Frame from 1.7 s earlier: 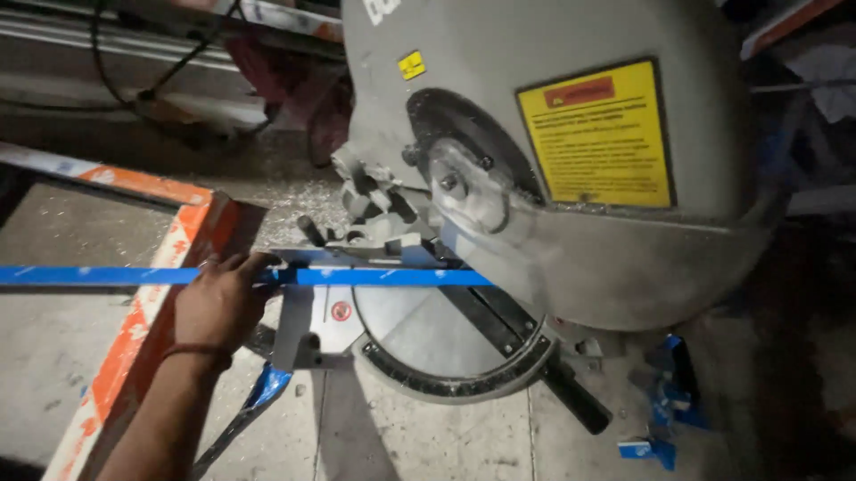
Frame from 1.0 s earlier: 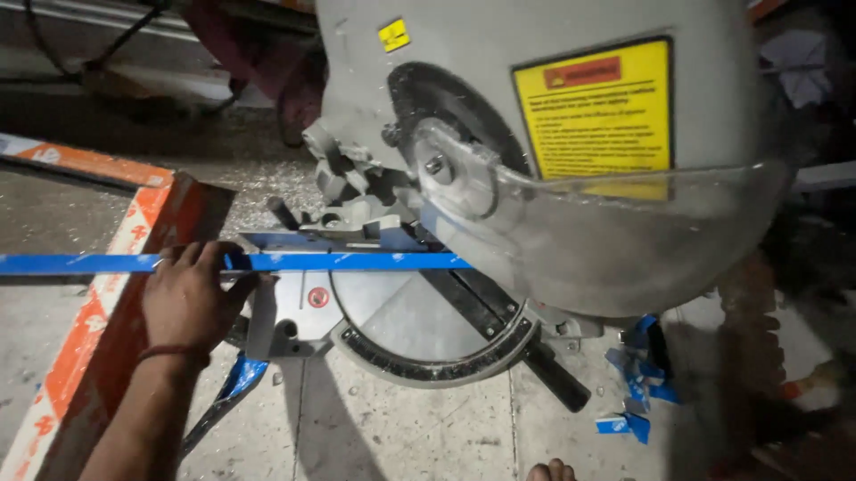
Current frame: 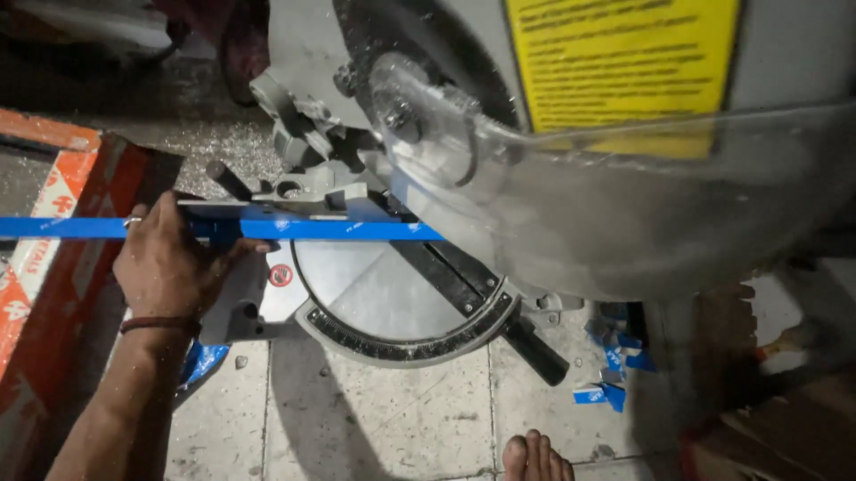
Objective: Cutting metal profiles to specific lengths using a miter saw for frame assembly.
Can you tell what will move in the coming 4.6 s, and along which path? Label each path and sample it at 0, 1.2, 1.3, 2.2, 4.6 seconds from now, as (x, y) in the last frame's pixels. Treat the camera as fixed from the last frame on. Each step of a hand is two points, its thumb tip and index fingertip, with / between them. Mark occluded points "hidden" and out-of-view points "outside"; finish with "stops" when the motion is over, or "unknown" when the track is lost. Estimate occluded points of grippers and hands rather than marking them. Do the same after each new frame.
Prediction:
long blue and white metal profile: (225, 228) (244, 227) (243, 229) (127, 242) (124, 246)
grey DCA miter saw head: (562, 120) (586, 142) (585, 145) (557, 181) (548, 93)
left hand: (264, 245)/(187, 220) (274, 240)/(197, 220) (277, 245)/(195, 225) (262, 253)/(184, 230) (195, 258)/(172, 234)
right hand: (517, 445)/(515, 453) (517, 446)/(522, 436) (519, 443)/(523, 435) (534, 446)/(536, 441) (517, 461)/(518, 462)

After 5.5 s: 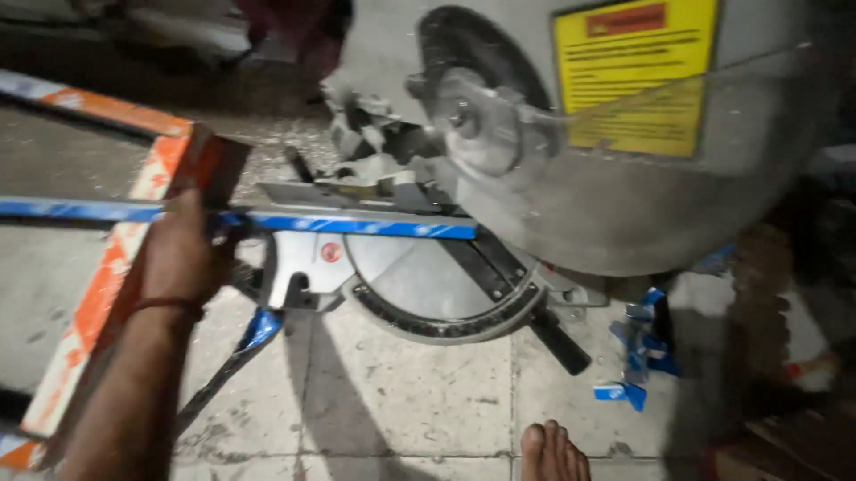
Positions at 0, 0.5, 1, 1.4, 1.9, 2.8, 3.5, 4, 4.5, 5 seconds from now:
long blue and white metal profile: (241, 219) (260, 212) (276, 206) (274, 201) (260, 200) (231, 209) (221, 202) (235, 199) (249, 197) (201, 196)
grey DCA miter saw head: (588, 120) (592, 132) (597, 134) (601, 142) (597, 136) (551, 163) (543, 189) (554, 192) (548, 196) (556, 169)
left hand: (236, 233)/(205, 212) (289, 226)/(195, 174) (317, 223)/(256, 201) (317, 221)/(262, 189) (320, 220)/(260, 183) (315, 228)/(256, 192) (322, 218)/(258, 189) (315, 219)/(260, 190) (328, 218)/(264, 186) (311, 215)/(254, 164)
right hand: (533, 432)/(532, 439) (537, 433)/(536, 435) (537, 432)/(542, 430) (528, 425)/(533, 429) (527, 424)/(531, 427) (495, 435)/(498, 420) (517, 425)/(512, 436) (527, 422)/(523, 432) (528, 421)/(529, 432) (524, 433)/(522, 433)

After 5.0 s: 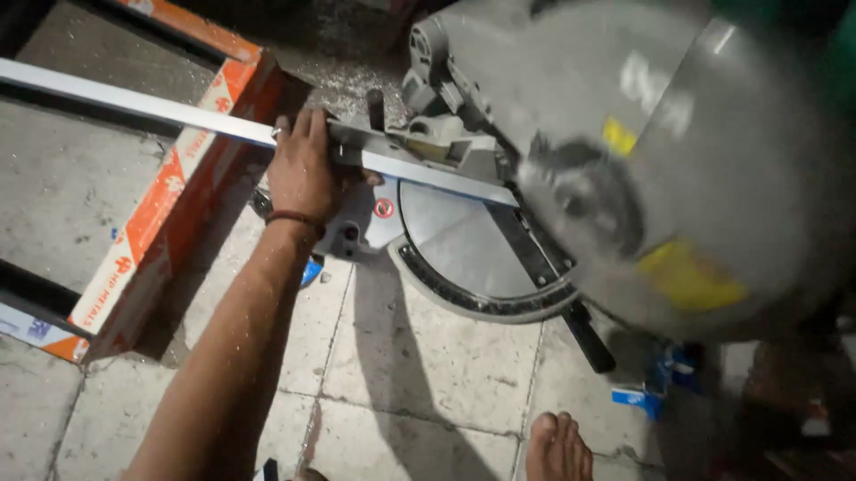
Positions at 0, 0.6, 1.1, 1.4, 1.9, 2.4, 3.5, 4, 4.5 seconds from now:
long blue and white metal profile: (262, 135) (305, 148) (302, 174) (321, 161) (331, 153) (322, 158) (359, 161) stops
grey DCA miter saw head: (649, 167) (711, 124) (698, 135) (698, 135) (698, 135) (682, 149) (697, 150) (693, 152) (688, 155)
short blue profile offcut: hidden (579, 241) (559, 240) (675, 371) (693, 413) stops
left hand: (366, 174)/(320, 110) (342, 171)/(331, 153) (332, 184)/(324, 166) (343, 178)/(317, 116) (383, 179)/(320, 149) (360, 184)/(330, 130) (393, 183)/(330, 134) (394, 177)/(325, 134) (392, 183)/(327, 142)
right hand: (549, 430)/(544, 429) (565, 435)/(561, 434) (569, 311)/(577, 292) (718, 387)/(709, 365) (539, 410)/(539, 408) (548, 424)/(548, 430) (562, 404)/(560, 414) (569, 407)/(567, 416) (573, 408)/(569, 414)

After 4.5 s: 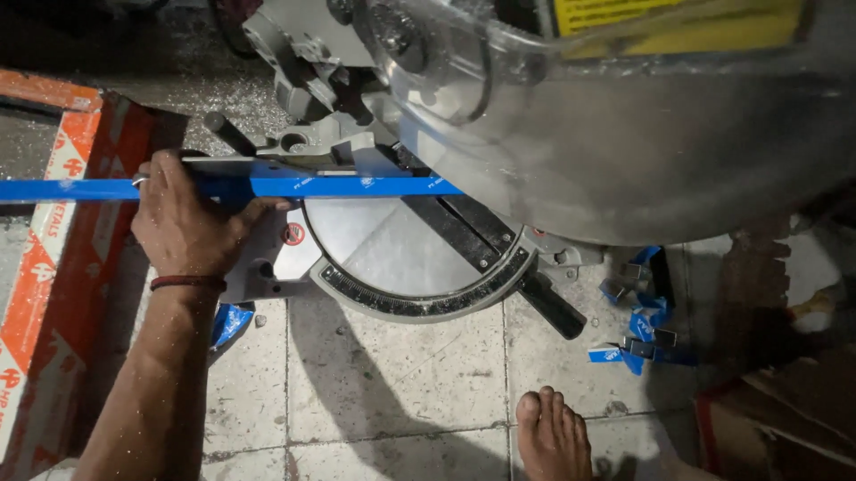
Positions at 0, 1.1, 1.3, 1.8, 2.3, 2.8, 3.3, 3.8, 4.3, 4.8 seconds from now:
long blue and white metal profile: (234, 187) (179, 192) (158, 193) (160, 190) (163, 191) (171, 189) (97, 197) (141, 192) (170, 197) (226, 193)
grey DCA miter saw head: (588, 94) (570, 140) (554, 139) (547, 148) (545, 154) (520, 165) (568, 112) (584, 47) (574, 46) (586, 67)
left hand: (283, 202)/(187, 176) (282, 201)/(183, 179) (281, 201)/(183, 176) (278, 202)/(181, 174) (282, 203)/(183, 178) (282, 200)/(182, 176) (272, 205)/(168, 157) (157, 203)/(169, 191) (181, 206)/(102, 168) (215, 210)/(188, 165)
right hand: (542, 386)/(542, 390) (519, 409)/(521, 403) (512, 406)/(516, 403) (514, 404)/(517, 408) (520, 401)/(523, 407) (523, 408)/(526, 415) (508, 424)/(510, 423) (527, 416)/(528, 416) (522, 401)/(526, 407) (531, 403)/(532, 409)

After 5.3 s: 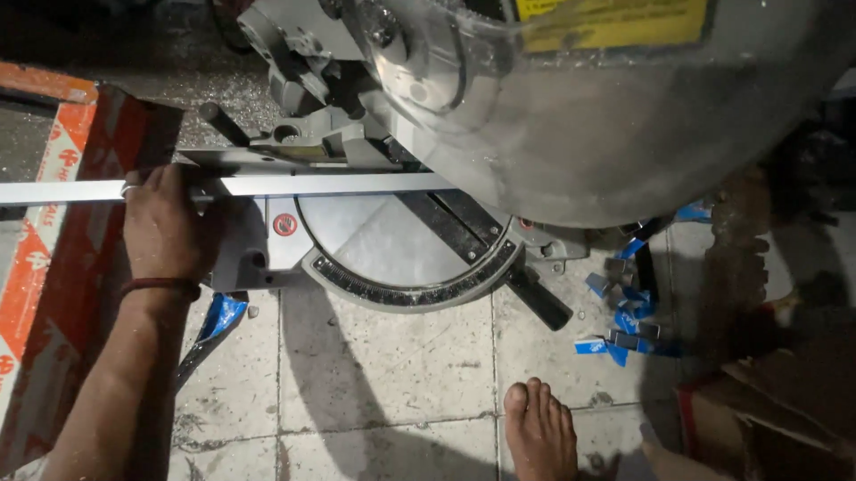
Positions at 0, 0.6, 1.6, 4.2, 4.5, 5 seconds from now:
long blue and white metal profile: (227, 187) (230, 181) (175, 181) (54, 162) (112, 184) (181, 184)
grey DCA miter saw head: (568, 80) (581, 94) (583, 92) (572, 13) (552, 22) (542, 48)
left hand: (219, 198)/(204, 184) (229, 190)/(190, 173) (227, 198)/(194, 171) (208, 190)/(191, 147) (232, 196)/(196, 170) (281, 202)/(243, 182)
right hand: (511, 402)/(519, 404) (514, 387)/(519, 390) (506, 401)/(513, 401) (519, 390)/(517, 399) (521, 393)/(519, 395) (528, 385)/(525, 394)

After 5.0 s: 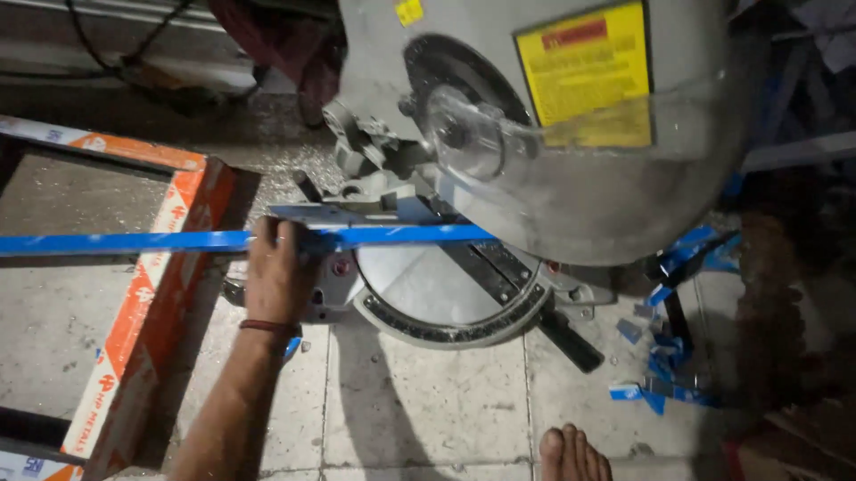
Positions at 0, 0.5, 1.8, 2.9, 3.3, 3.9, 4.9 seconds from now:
long blue and white metal profile: (247, 239) (291, 232) (301, 226) (269, 225) (266, 222) (229, 222) (284, 240)
grey DCA miter saw head: (555, 120) (571, 134) (582, 148) (559, 201) (541, 203) (543, 182) (450, 82)
left hand: (327, 254)/(297, 237) (294, 240)/(281, 226) (308, 237)/(267, 225) (297, 239)/(267, 224) (301, 234)/(270, 215) (292, 237)/(272, 194) (299, 255)/(275, 229)
right hand: (556, 432)/(554, 442) (549, 413)/(552, 414) (553, 424)/(555, 429) (547, 439)/(550, 439) (549, 433)/(552, 434) (554, 429)/(556, 434) (569, 427)/(569, 440)

